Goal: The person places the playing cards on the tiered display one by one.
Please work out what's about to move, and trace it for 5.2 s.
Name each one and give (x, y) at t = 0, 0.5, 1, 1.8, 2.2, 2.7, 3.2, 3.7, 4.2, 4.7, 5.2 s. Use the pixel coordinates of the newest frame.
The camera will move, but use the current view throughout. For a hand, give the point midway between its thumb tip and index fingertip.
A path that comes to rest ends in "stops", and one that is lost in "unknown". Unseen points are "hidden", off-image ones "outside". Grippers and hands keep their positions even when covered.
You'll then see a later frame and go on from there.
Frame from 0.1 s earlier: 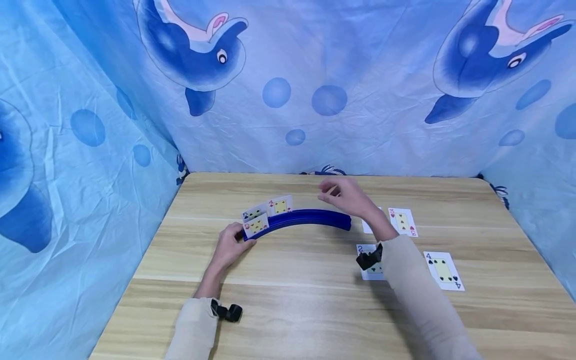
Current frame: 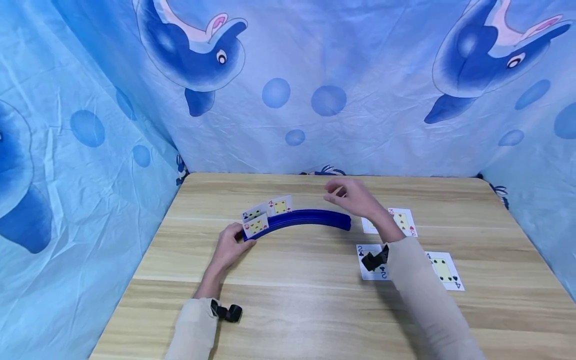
right hand: (320, 193) (354, 198) (379, 206) (414, 230) (425, 245) (432, 258) (440, 268) (440, 275) (435, 276) stops

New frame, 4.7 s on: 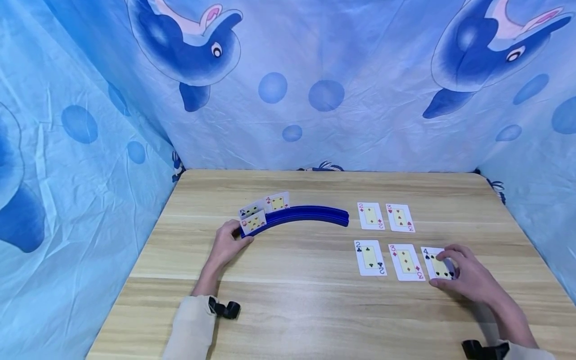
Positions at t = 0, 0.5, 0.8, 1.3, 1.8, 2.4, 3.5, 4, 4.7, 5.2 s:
four of spades card: (439, 265) (440, 264) (441, 263) (447, 264) (454, 263) (446, 249) (400, 215) (366, 207) (329, 204) (310, 205)
right hand: (431, 273) (431, 269) (435, 260) (444, 261) (461, 257) (457, 244) (404, 211) (370, 202) (331, 198) (310, 197)

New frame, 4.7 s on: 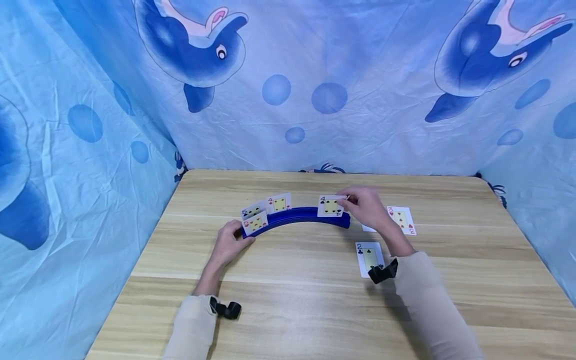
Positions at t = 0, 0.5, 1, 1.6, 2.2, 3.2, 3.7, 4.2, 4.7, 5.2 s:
four of spades card: (331, 206) (313, 206) (299, 206) (287, 210) (283, 213) stops
right hand: (333, 200) (312, 198) (298, 200) (285, 203) (280, 207) (284, 205) (296, 202) (315, 202) (337, 199) (358, 197)

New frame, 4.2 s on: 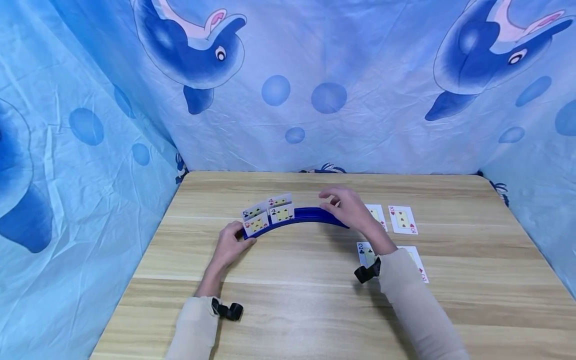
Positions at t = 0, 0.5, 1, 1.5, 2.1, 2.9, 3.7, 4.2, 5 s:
right hand: (315, 202) (337, 198) (359, 197) (378, 197) (393, 206) (396, 222) stops

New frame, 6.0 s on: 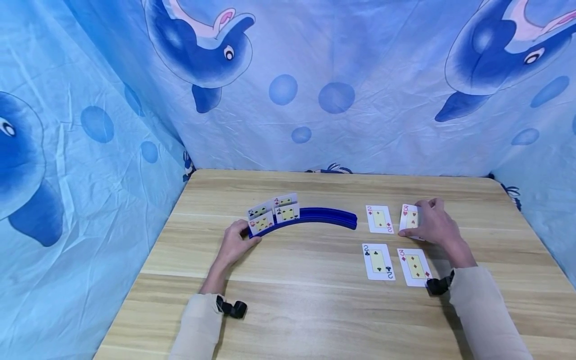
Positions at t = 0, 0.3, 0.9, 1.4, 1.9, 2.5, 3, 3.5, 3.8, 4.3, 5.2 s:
three of hearts card: (412, 220) (414, 219) (418, 221) (417, 223) (394, 216) (361, 205) (348, 201) (334, 198) (326, 197) (316, 197) (314, 200)
right hand: (407, 219) (410, 217) (424, 214) (423, 218) (400, 211) (365, 201) (351, 194) (335, 192) (327, 190) (316, 191) (314, 196)

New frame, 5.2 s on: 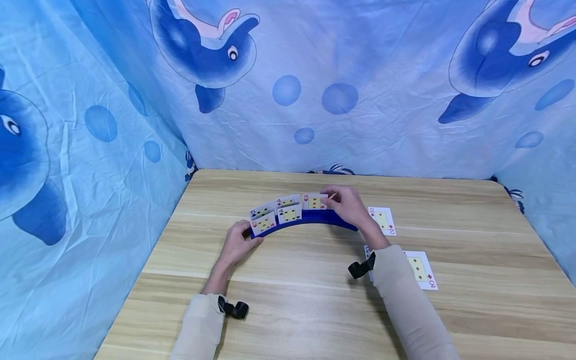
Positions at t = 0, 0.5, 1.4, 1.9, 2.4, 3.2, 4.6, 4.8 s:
right hand: (316, 197) (324, 198) (368, 218) (392, 230) (405, 240) (416, 259) (410, 276) (410, 275)

